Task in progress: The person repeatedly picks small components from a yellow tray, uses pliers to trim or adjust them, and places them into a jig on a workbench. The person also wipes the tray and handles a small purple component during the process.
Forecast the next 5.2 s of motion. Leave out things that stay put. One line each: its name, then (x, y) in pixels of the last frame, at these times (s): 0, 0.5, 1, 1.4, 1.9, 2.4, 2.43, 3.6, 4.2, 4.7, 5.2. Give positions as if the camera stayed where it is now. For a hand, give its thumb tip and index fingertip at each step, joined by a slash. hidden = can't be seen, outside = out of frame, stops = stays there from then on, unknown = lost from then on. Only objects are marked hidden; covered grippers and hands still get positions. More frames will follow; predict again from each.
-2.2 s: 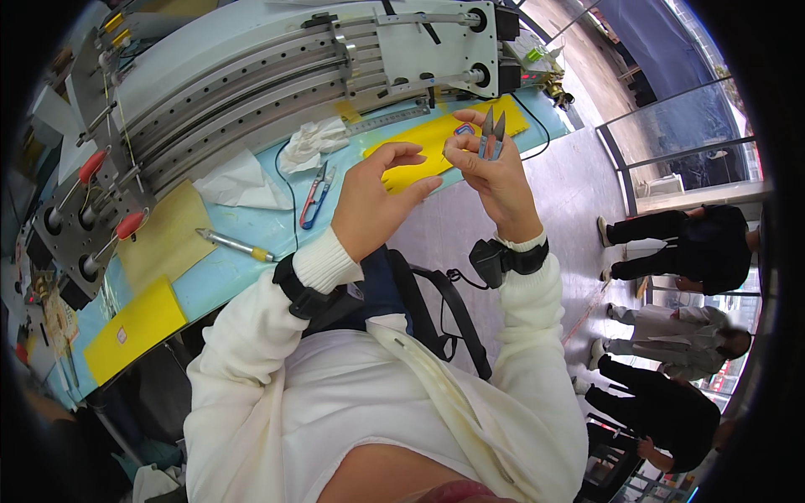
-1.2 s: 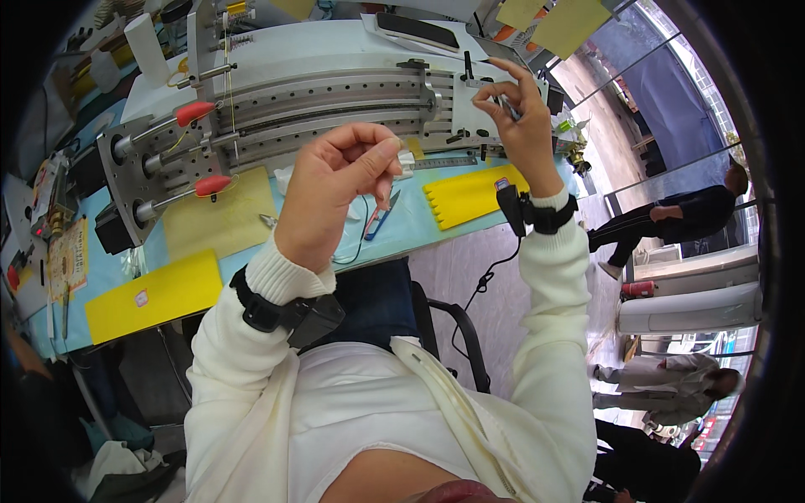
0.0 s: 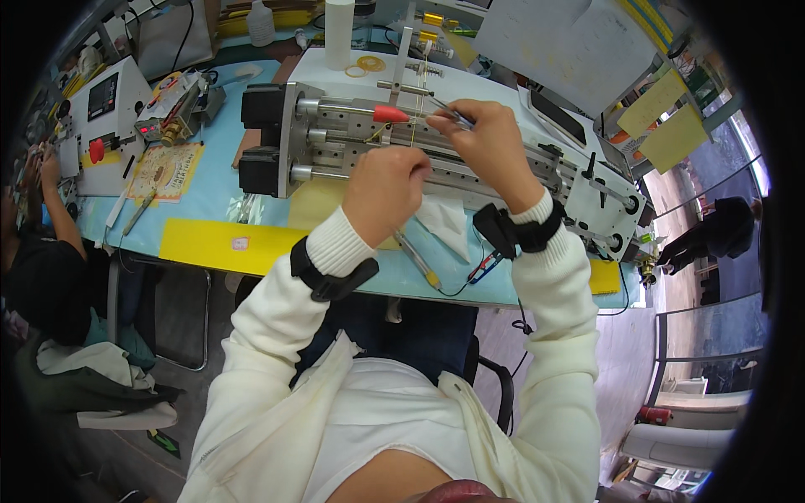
gray-blue thread snips: (455, 116) (548, 237) (611, 233) (617, 225) (613, 245) (501, 194) (487, 183) (532, 156) (505, 233) (435, 205) (456, 166)
left hand: (420, 164)/(422, 156) (505, 211)/(504, 210) (513, 199)/(510, 190) (520, 190)/(521, 170) (365, 148)/(345, 132) (435, 257)/(425, 257) (436, 257)/(426, 257) (367, 132)/(354, 138) (354, 199)/(335, 197) (415, 303)/(391, 310) (420, 198)/(423, 199)
right hand: (436, 122)/(444, 115) (529, 218)/(538, 174) (596, 219)/(614, 200) (602, 209)/(624, 198) (594, 223)/(604, 212) (467, 182)/(469, 166) (455, 177)/(458, 163) (495, 139)/(496, 136) (470, 224)/(470, 214) (399, 210)/(397, 207) (428, 180)/(443, 161)

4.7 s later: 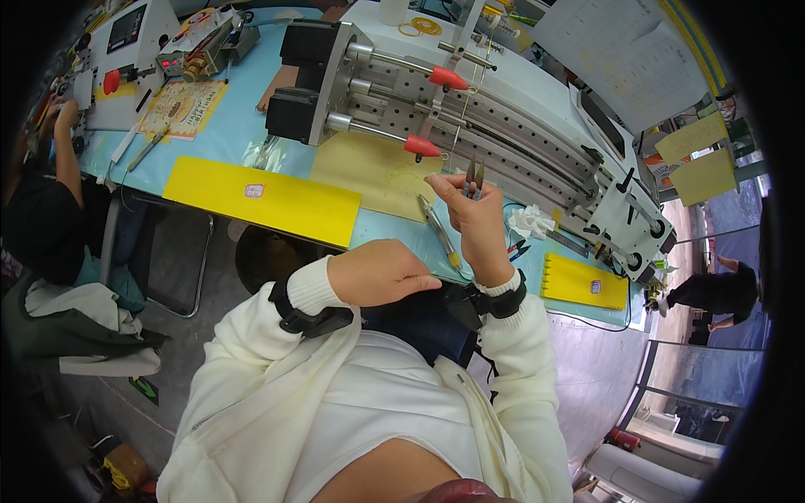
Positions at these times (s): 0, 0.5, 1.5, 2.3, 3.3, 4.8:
gray-blue thread snips: (473, 184) (501, 148) (537, 279) (538, 288) (449, 239) (483, 205)
silver corded heating pen with yellow band: (439, 231) (439, 231) (439, 231) (439, 231) (434, 219) (477, 187)
left hand: (436, 283)/(408, 286) (459, 174)/(460, 175) (247, 192)/(243, 238) (244, 205)/(231, 194) (389, 211)/(387, 209) (421, 150)/(417, 145)
right hand: (435, 181)/(432, 178) (470, 157)/(487, 140) (507, 256)/(512, 254) (505, 263)/(509, 262) (433, 232)/(439, 221) (445, 189)/(455, 186)

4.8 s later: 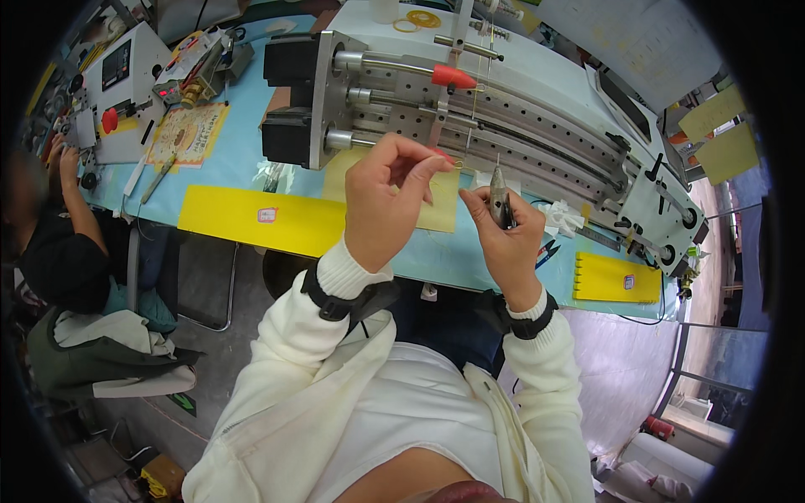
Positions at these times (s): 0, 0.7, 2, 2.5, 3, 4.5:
gray-blue thread snips: (506, 211) (495, 192) (489, 226) (552, 204) (549, 118) (519, 150)
silver corded heating pen with yellow band: (498, 194) (480, 194) (472, 203) (538, 175) (529, 130) (498, 135)
left hand: (432, 161)/(427, 155) (453, 197)/(448, 189) (443, 194)/(442, 189) (415, 135)/(412, 119) (433, 107)/(432, 107) (463, 114)/(462, 109)
right hand: (464, 198)/(475, 192) (450, 191)/(447, 186) (460, 218)/(466, 181) (516, 189)/(519, 166) (497, 105)/(496, 97) (483, 141)/(480, 114)

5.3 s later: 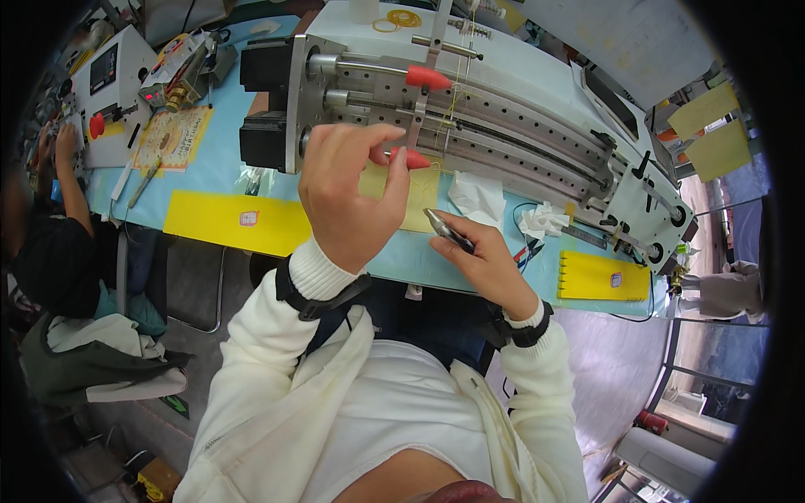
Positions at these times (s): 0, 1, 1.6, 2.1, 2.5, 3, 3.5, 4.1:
gray-blue thread snips: (458, 239) (462, 181) (455, 176) (452, 174) (451, 171) (523, 133) (478, 101) (471, 94)
left hand: (396, 160)/(400, 141) (446, 152)/(439, 148) (447, 149)/(438, 148) (444, 148)/(435, 142) (444, 147)/(435, 143) (453, 115)/(445, 99) (468, 71)/(457, 72) (467, 67)/(455, 71)
right hand: (434, 243)/(434, 212) (466, 199)/(461, 172) (461, 195)/(454, 169) (460, 190)/(452, 167) (462, 195)/(455, 167) (513, 149)/(522, 116) (488, 123)/(481, 93) (482, 124)/(472, 93)

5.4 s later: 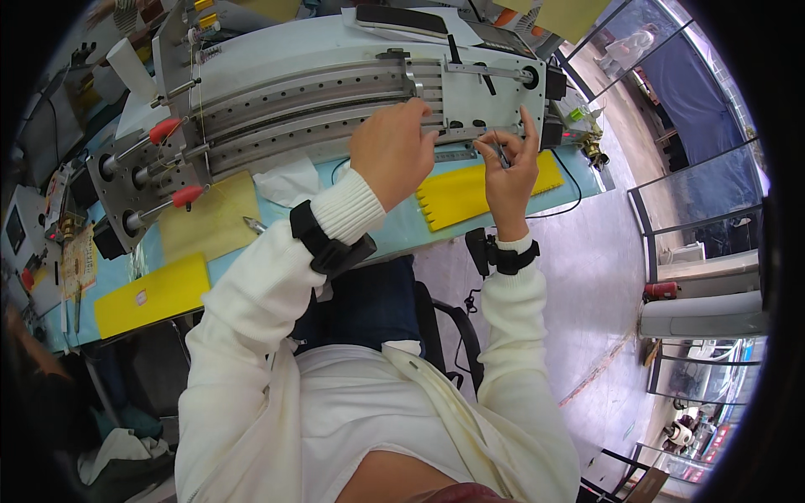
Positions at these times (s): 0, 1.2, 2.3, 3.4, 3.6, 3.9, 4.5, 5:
gray-blue thread snips: (501, 155) (421, 195) (252, 188) (219, 293) (217, 292) (216, 292) (417, 153) (500, 90)
left hand: (429, 139)/(424, 121) (363, 201)/(359, 207) (193, 289)/(198, 287) (123, 332)/(122, 331) (122, 334)/(121, 331) (125, 334)/(122, 330) (99, 305)/(97, 304) (402, 91)/(398, 77)
right hand: (477, 142)/(517, 110) (376, 197)/(391, 130) (239, 203)/(231, 193) (225, 288)/(185, 278) (222, 291)/(188, 277) (223, 292)/(186, 279) (380, 145)/(378, 127) (477, 82)/(507, 46)

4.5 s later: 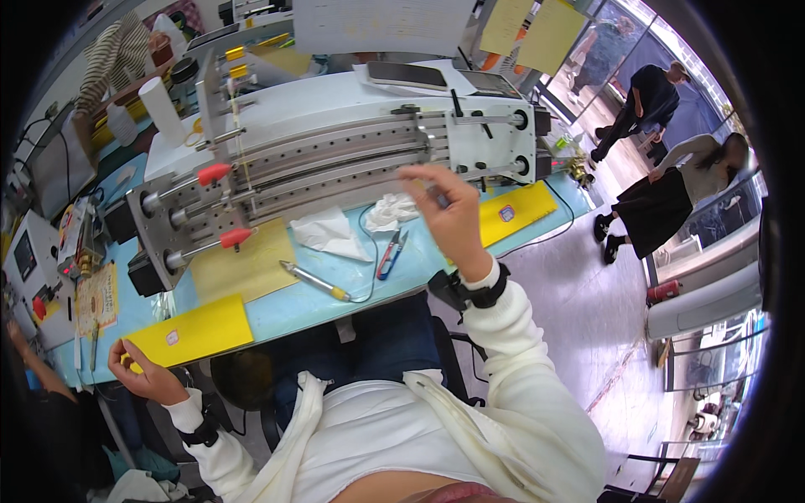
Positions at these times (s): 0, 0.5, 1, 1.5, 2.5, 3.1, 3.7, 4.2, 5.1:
gray-blue thread snips: (439, 196) (498, 135) (498, 153) (452, 189) (428, 223) (399, 227) (290, 155) (263, 231) (262, 337)
left hand: (128, 342)/(125, 341) (425, 144)/(421, 133) (439, 105)/(430, 107) (418, 162)/(418, 161) (362, 208)/(370, 216) (337, 245)/(337, 243) (267, 270)/(270, 271) (206, 291)/(211, 292) (168, 341)/(172, 339)
right hand: (407, 191)/(405, 176) (478, 129)/(500, 95) (472, 147)/(494, 118) (441, 181)/(458, 137) (392, 209)/(400, 160) (364, 233)/(347, 170) (267, 169)/(271, 157) (242, 244)/(242, 243) (247, 352)/(246, 348)

